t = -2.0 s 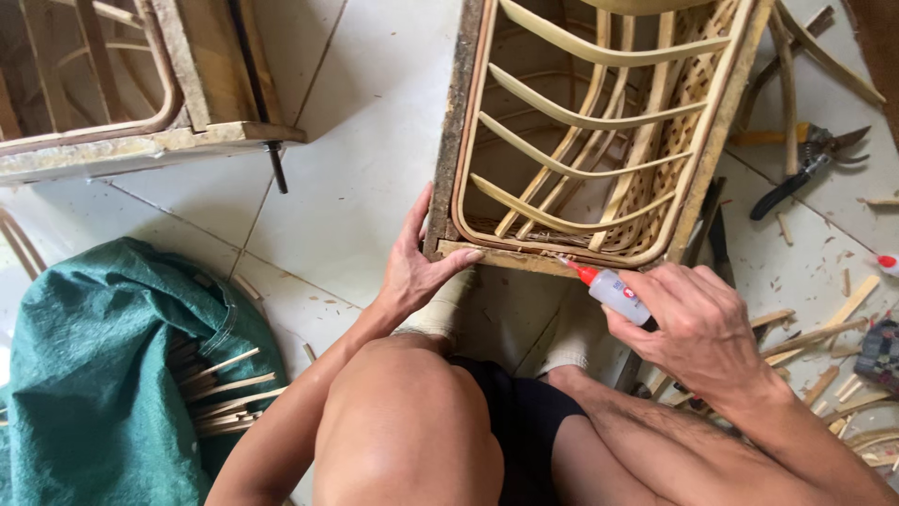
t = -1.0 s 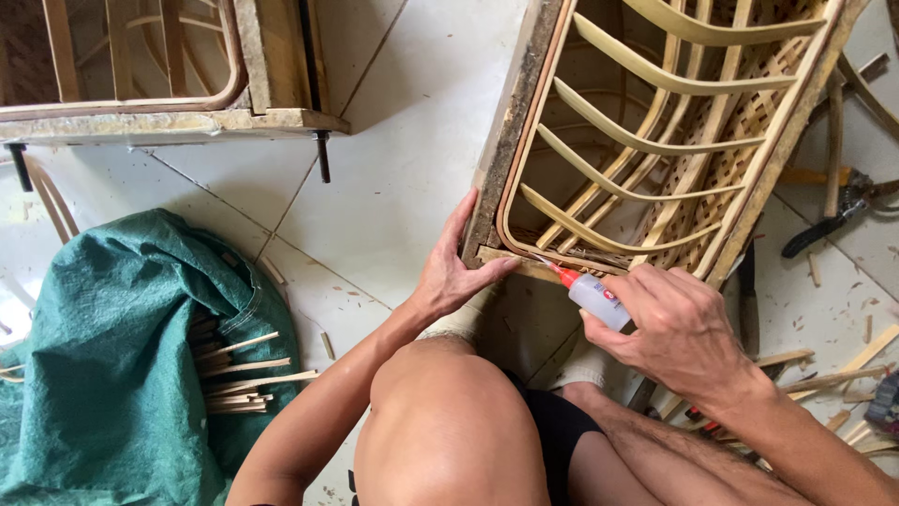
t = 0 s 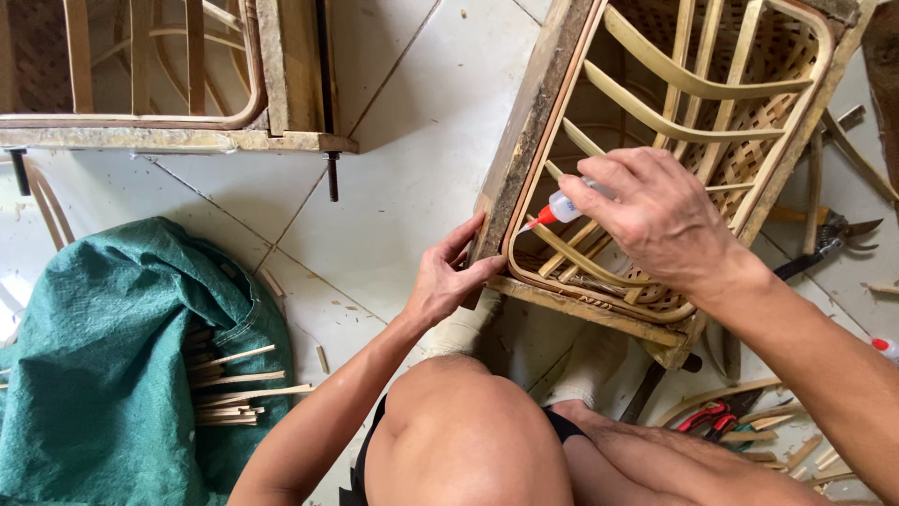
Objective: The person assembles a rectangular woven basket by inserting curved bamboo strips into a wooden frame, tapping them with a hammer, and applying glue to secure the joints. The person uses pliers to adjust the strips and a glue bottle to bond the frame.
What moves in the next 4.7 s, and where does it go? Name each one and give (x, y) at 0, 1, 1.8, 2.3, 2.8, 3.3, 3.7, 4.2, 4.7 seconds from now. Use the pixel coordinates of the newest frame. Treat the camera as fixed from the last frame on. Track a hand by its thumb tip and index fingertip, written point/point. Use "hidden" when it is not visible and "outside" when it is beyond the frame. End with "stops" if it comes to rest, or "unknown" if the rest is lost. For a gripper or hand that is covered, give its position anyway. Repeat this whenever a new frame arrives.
small glue bottle with red nozzle: (570, 204) (601, 82) outside outside outside (857, 12) outside outside (809, 362)
left hand: (498, 263)/(481, 212) (501, 262)/(486, 211) (502, 260)/(486, 211) (500, 260)/(487, 208) (498, 259)/(486, 208) (496, 261)/(487, 209) (492, 261)/(482, 210) (491, 276)/(475, 210) (506, 294)/(516, 244)
right hand: (593, 195)/(569, 174) (624, 66)/(603, 50) outside outside (759, 27)/outside (846, 37)/outside outside (877, 168)/outside (791, 344)/(812, 349)

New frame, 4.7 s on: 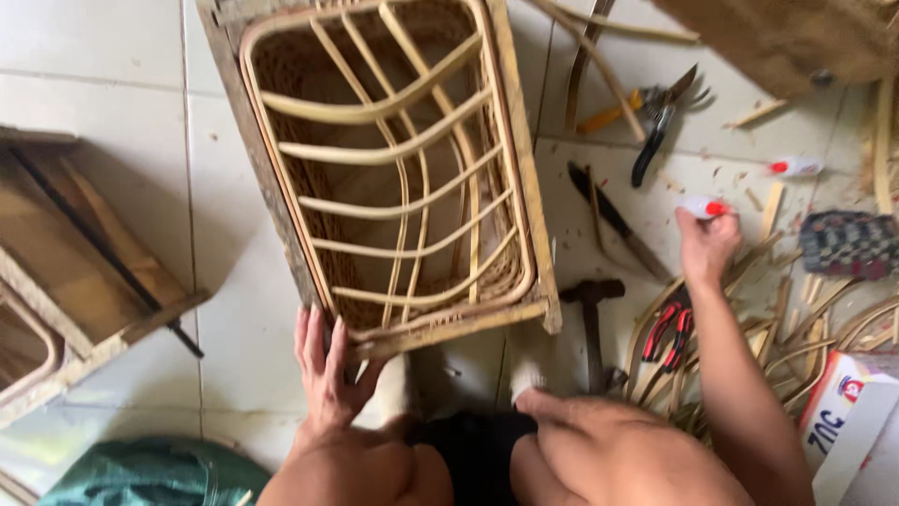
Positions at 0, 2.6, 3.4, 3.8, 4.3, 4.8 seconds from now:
black-bladed knife: (615, 222) hidden hidden hidden hidden (557, 171)
left hand: (385, 350)/(342, 319) outside (337, 479)/(324, 476) outside (310, 474)/(311, 470) (234, 379)/(228, 360)
right hand: (677, 205)/(696, 196) (371, 293)/(368, 279) outside outside (364, 345)/(356, 328) (602, 214)/(607, 194)

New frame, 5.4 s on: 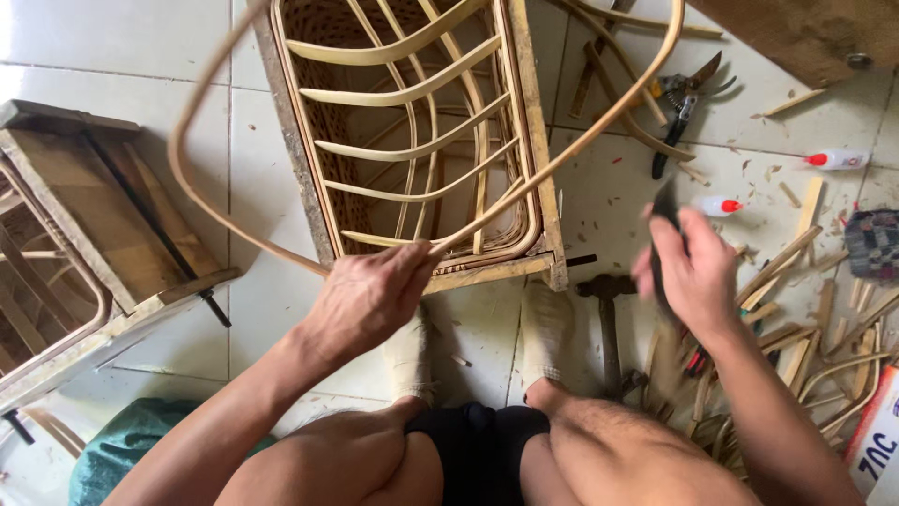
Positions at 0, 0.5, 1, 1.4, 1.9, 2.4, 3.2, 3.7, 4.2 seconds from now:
black-bladed knife: (666, 260) (540, 336) (535, 352) (550, 357) (557, 305) (598, 229) stops
bent rattan hoop: (421, 126) (451, 149) (400, 157) (407, 168) (396, 143) (357, 153) (108, 393) (144, 377) (144, 377)
left hand: (430, 270)/(423, 265) (461, 311)/(465, 269) (446, 320)/(446, 277) (438, 329)/(441, 284) (431, 304)/(427, 283) (415, 290)/(414, 273) (283, 395)/(271, 382) (435, 326)/(445, 299) (440, 316)/(451, 284)
right hand: (652, 232)/(637, 229) (509, 304)/(483, 264) (509, 323)/(481, 291) (534, 326)/(505, 298) (568, 306)/(550, 284) (515, 272)/(509, 244) (472, 268)/(471, 266) (471, 276)/(464, 269) (486, 264)/(485, 255)

